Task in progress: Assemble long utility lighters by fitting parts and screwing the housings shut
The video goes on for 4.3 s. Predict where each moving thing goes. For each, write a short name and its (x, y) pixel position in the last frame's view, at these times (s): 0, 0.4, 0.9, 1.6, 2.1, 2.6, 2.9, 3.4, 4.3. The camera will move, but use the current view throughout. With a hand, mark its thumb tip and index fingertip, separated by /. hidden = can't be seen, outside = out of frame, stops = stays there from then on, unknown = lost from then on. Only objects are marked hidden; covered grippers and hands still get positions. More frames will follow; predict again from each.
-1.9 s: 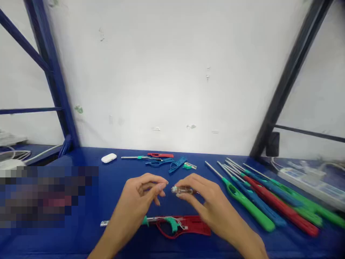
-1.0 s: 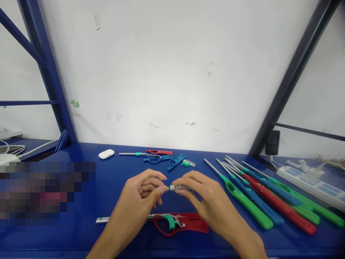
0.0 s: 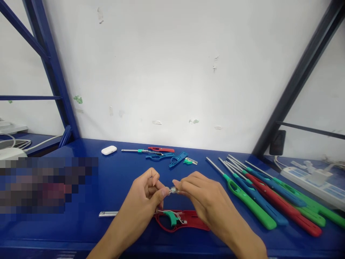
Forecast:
clear plastic fuel tank: (176, 190) (172, 194) (174, 198) (184, 183) (188, 204) (189, 209) (187, 208) (188, 204) (190, 207)
left hand: (175, 188)/(155, 189) (175, 194)/(154, 196) (181, 201)/(155, 197) (177, 184)/(164, 189) (171, 204)/(177, 210) (169, 216)/(176, 217) (169, 216)/(174, 218) (169, 217)/(172, 215) (150, 210)/(154, 216)
right hand: (185, 190)/(172, 190) (186, 191)/(170, 197) (191, 198)/(179, 210) (193, 188)/(176, 184) (194, 206)/(186, 218) (192, 212)/(184, 222) (194, 211)/(185, 219) (196, 204)/(183, 209) (196, 207)/(185, 216)

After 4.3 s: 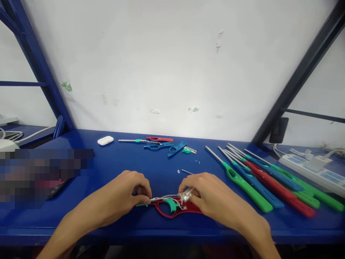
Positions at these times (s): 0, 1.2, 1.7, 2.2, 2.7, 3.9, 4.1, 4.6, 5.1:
left hand: (147, 197)/(151, 203) (147, 198)/(151, 207) (173, 193)/(176, 202) (174, 191)/(177, 200) (174, 193)/(177, 201) stops
right hand: (194, 194)/(182, 202) (193, 194)/(183, 203) (194, 195)/(186, 203) (187, 191)/(190, 198) (186, 192)/(188, 198) (189, 191)/(190, 199) (187, 192)/(191, 200) (191, 193)/(188, 201) (189, 194)/(187, 200)

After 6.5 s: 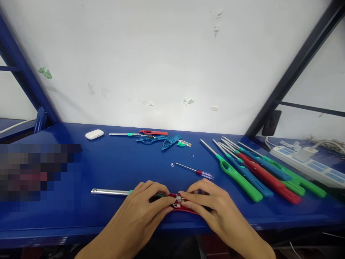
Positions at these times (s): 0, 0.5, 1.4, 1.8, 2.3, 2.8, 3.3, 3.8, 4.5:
red lighter body with metal tube: (174, 203) (176, 202) (169, 202) (165, 202) (165, 200) (164, 201) (164, 201) (166, 201) (169, 200)
red housing cover: (154, 132) (154, 132) (154, 132) (151, 133) (162, 115) (168, 199) (166, 199) (186, 178) (181, 184)
left hand: (169, 204)/(179, 205) (168, 204)/(177, 205) (158, 196)/(168, 191) (153, 194)/(163, 191) (134, 186)/(141, 176) (138, 187)/(148, 178) (143, 192)/(152, 189) (148, 190)/(157, 182) (152, 189)/(159, 196)
right hand: (186, 202)/(175, 199) (190, 197)/(178, 191) (163, 139)/(162, 133) (153, 134)/(153, 129) (162, 123)/(163, 118) (182, 209)/(169, 196) (183, 208)/(169, 196) (197, 184)/(182, 174) (191, 190)/(175, 177)

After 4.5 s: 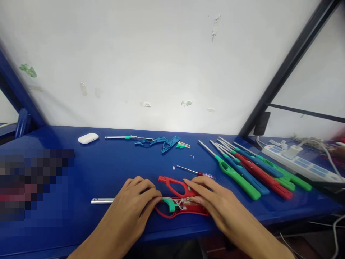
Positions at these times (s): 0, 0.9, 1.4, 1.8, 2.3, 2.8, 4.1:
red housing cover: (188, 189) (187, 192) (188, 193) (193, 194) (181, 205) (179, 205) (178, 206)
left hand: (156, 194)/(163, 202) (154, 195)/(165, 202) (156, 199)/(168, 204) (155, 196)/(156, 202) (149, 204)/(157, 185) (149, 205)/(159, 197) (146, 198)/(151, 199)
right hand: (196, 193)/(179, 181) (193, 196)/(178, 184) (194, 198)/(180, 186) (202, 200)/(186, 187) (190, 210)/(175, 198) (188, 210)/(173, 200) (183, 211)/(172, 201)

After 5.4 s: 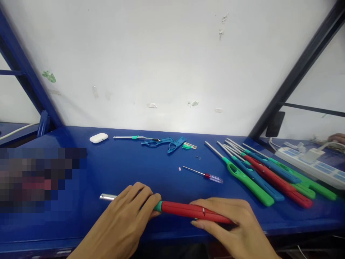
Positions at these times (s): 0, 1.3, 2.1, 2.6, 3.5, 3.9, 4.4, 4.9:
red lighter body with metal tube: (186, 212) (177, 205) (174, 204) (176, 207) (169, 207) (170, 207) (170, 205) (167, 200)
red housing cover: (191, 209) (182, 206) (180, 206) (180, 207) (176, 206) (177, 205) (177, 203) hidden
left hand: (138, 210)/(160, 203) (154, 213)/(162, 190) (165, 207)/(169, 196) (164, 207)/(171, 205) (158, 203)/(170, 196) (153, 198)/(171, 205) (149, 195)/(170, 202) (173, 211)/(180, 194)
right hand: (194, 221)/(190, 211) (199, 214)/(185, 198) (187, 210)/(183, 199) (188, 211)/(179, 201) (184, 216)/(175, 200) (185, 213)/(176, 196) (186, 210)/(179, 191) (198, 156)/(199, 152)

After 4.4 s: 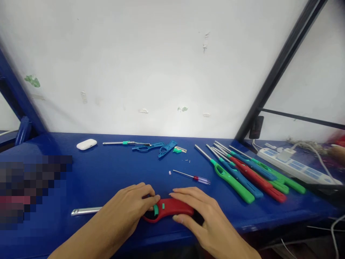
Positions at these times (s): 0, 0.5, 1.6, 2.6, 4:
red lighter body with metal tube: (160, 210) (158, 205) (155, 204) (156, 205) (158, 204)
left hand: (140, 201)/(161, 208) (163, 216)/(170, 198) (158, 199)/(162, 195) (159, 202)/(163, 193) (157, 205)/(162, 199)
right hand: (176, 214)/(169, 196) (189, 160)/(189, 156) (189, 162)/(190, 158) (190, 162)/(192, 162) (170, 189)/(165, 190)

